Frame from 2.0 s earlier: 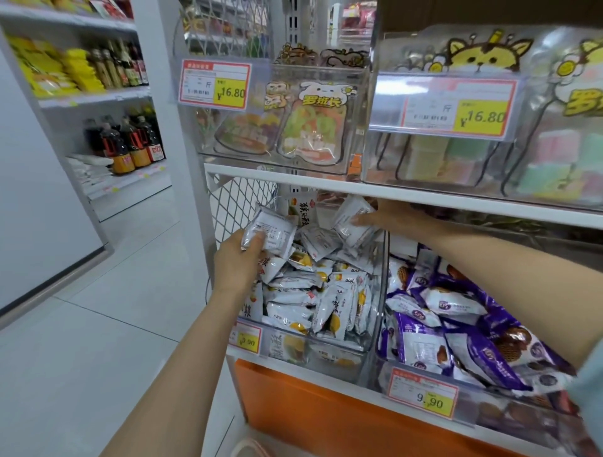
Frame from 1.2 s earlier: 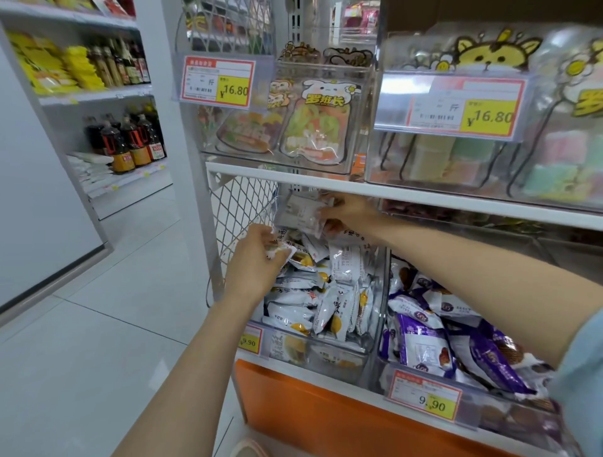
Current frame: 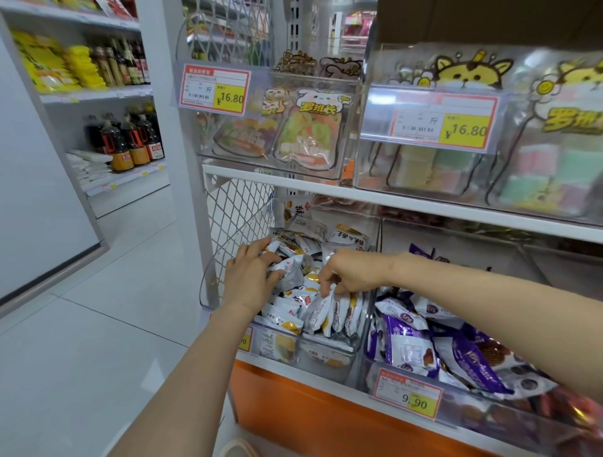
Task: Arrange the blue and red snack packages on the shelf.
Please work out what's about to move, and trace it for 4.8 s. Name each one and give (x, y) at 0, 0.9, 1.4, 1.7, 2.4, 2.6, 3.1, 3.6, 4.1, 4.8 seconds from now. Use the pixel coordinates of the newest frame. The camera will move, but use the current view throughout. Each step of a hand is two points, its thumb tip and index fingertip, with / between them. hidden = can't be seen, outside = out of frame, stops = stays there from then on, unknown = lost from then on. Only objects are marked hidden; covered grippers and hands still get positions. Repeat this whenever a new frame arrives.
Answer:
white and yellow snack packet: hidden hidden hidden (286, 283) (275, 293) (279, 295) (300, 291) (270, 292) (310, 265) (312, 265)
left hand: (283, 265)/(280, 254) (283, 272)/(285, 262) (273, 258)/(259, 235) (284, 288)/(282, 267) (277, 305)/(270, 267) (281, 308)/(276, 265) (280, 271)/(280, 246) (226, 263)/(228, 257) (228, 264)/(232, 260) (241, 263)/(242, 261)
right hand: (332, 295)/(321, 294) (349, 238)/(339, 236) (341, 253)/(329, 248) (318, 255)/(298, 236) (313, 239)/(306, 231) (324, 227)/(317, 228) (316, 246)/(304, 243) (276, 297)/(253, 280) (319, 276)/(306, 262) (279, 254)/(278, 254)

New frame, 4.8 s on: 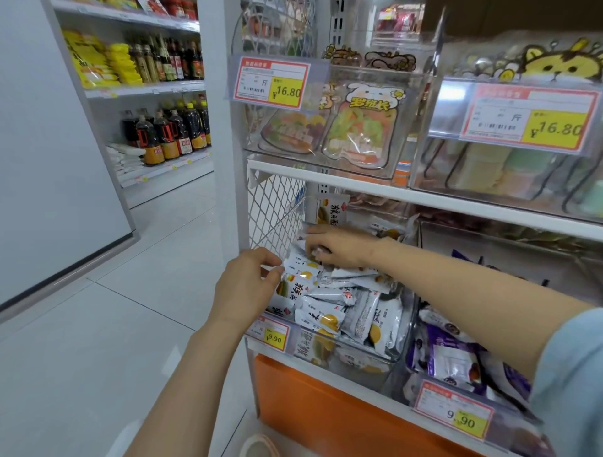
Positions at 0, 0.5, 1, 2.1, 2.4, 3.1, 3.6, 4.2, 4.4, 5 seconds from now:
purple and white cookie packet: (454, 363) (454, 363) (454, 363) (454, 363) (454, 363) (454, 363) (454, 363) (461, 340) (457, 297) (470, 313)
purple and white cookie packet: hidden hidden hidden (517, 335) (512, 358) (514, 376) stops
left hand: (279, 261)/(280, 259) (308, 258)/(311, 257) (462, 322)/(452, 283) (461, 259)/(443, 247) (463, 275)/(459, 261) (440, 317)/(455, 277) (443, 278)/(454, 236) (473, 342)/(456, 308) (455, 295)/(453, 265) (468, 300)/(464, 268)
right hand: (314, 254)/(312, 253) (371, 260)/(357, 250) (504, 356)/(474, 304) (514, 306)/(501, 269) (536, 331)/(514, 288) (521, 341)/(496, 326) (531, 319)/(505, 296) (523, 331)/(498, 302) (516, 352)/(487, 318) (495, 382)/(484, 330)

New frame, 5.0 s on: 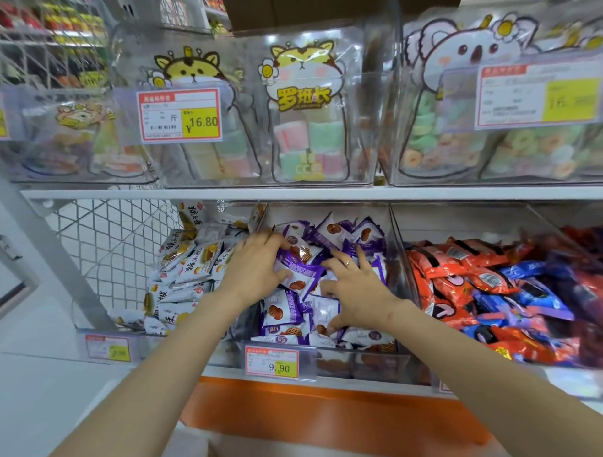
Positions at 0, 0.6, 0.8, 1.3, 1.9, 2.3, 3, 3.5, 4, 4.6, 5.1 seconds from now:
red snack packet: hidden hidden hidden hidden hidden hidden hidden hidden hidden (537, 300) (548, 268)
left hand: (292, 265)/(288, 239) (272, 262)/(267, 243) (287, 261)/(286, 243) (399, 285)/(404, 264) (457, 308)/(496, 273) (437, 253)/(439, 228) (491, 262)/(518, 252) (457, 284)/(475, 254) (436, 255)/(445, 240) (427, 264)/(427, 232) (496, 270)/(496, 262)
right hand: (322, 327)/(319, 286) (327, 293)/(334, 262) (324, 291)/(325, 277) (517, 268)/(504, 261) (554, 287)/(543, 285) (510, 313)/(504, 293) (585, 294)/(552, 272) (517, 323)/(520, 319) (524, 345)/(510, 318) (551, 292)/(561, 298) (570, 263)/(574, 267)

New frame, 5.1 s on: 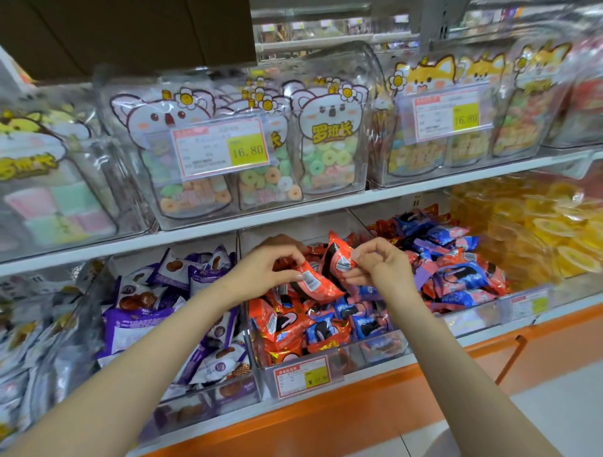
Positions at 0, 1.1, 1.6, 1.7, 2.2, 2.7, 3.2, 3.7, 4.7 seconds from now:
blue and pink snack packet: hidden hidden (450, 234) (450, 234) (436, 228) (332, 264) (363, 281) hidden hidden
blue and pink snack packet: (459, 278) hidden (463, 280) (463, 281) (491, 252) (373, 297) (372, 314) (372, 314) hidden
blue and pink snack packet: hidden hidden hidden hidden (480, 299) (480, 299) hidden hidden (372, 244)
left hand: (306, 275)/(306, 268) (363, 272)/(365, 264) (426, 284)/(435, 249) (423, 279)/(437, 249) (439, 242)/(448, 219) (332, 284)/(334, 255) (346, 282)/(353, 273) (422, 267)/(428, 254) (366, 250)/(359, 229)
right hand: (355, 255)/(353, 259) (431, 254)/(431, 224) (467, 294)/(465, 264) (466, 294)/(468, 271) (494, 253)/(502, 239) (375, 301)/(375, 285) (441, 264)/(432, 258) (440, 298)/(465, 283) (444, 246)/(433, 226)

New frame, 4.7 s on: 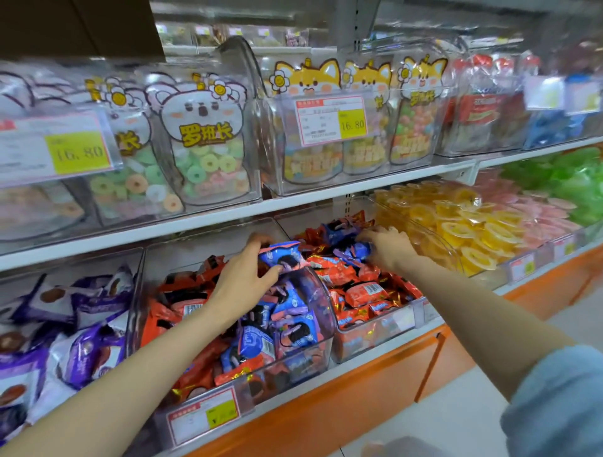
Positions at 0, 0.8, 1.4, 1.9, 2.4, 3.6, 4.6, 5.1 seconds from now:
blue and pink snack packet: (282, 256) (266, 298) hidden hidden hidden hidden hidden hidden
blue and pink snack packet: (354, 252) (291, 318) stops
blue and pink snack packet: hidden hidden (348, 253) (334, 251) (280, 246) (275, 287) hidden hidden
left hand: (282, 262)/(274, 240) (263, 305)/(266, 311) (307, 268)/(307, 251) (338, 264)/(327, 231) (283, 252)/(278, 234) (265, 273)/(265, 271) (310, 261)/(304, 251) (306, 258)/(304, 250)
right hand: (366, 252)/(357, 233) (301, 313)/(294, 303) (348, 260)/(344, 238) (348, 261)/(347, 247) (343, 243)/(331, 211) (321, 231)/(325, 237) (303, 270)/(316, 267) (304, 278)/(299, 259)

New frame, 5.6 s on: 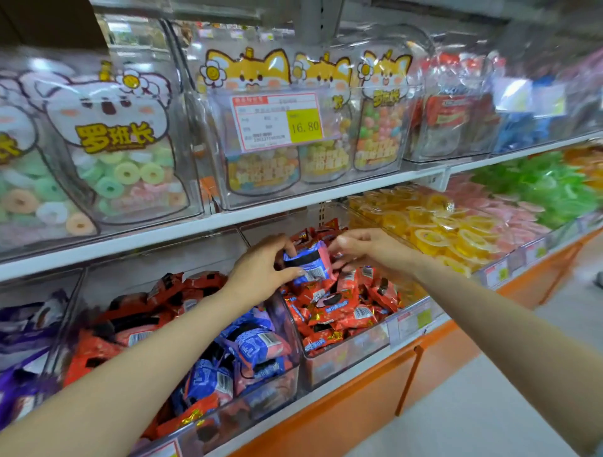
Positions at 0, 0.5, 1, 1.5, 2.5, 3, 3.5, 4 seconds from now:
blue and pink snack packet: (309, 265) (297, 270) (254, 251) (236, 310) hidden hidden hidden hidden
blue and pink snack packet: hidden hidden (359, 251) (231, 282) hidden hidden hidden hidden
bunch of red snack packets: hidden hidden hidden hidden (138, 362) (125, 346) (190, 306) (190, 315)
left hand: (302, 272)/(291, 258) (294, 275)/(294, 255) (257, 261)/(247, 245) (220, 303)/(210, 285) (109, 388)/(126, 328) (119, 385)/(135, 312) (151, 433)/(160, 359) (153, 410)/(160, 364)
right hand: (331, 245)/(328, 251) (359, 260)/(341, 250) (369, 243)/(366, 241) (257, 281)/(246, 278) (157, 381)/(146, 364) (122, 369)/(136, 304) (182, 334)/(200, 285) (183, 343)/(201, 291)

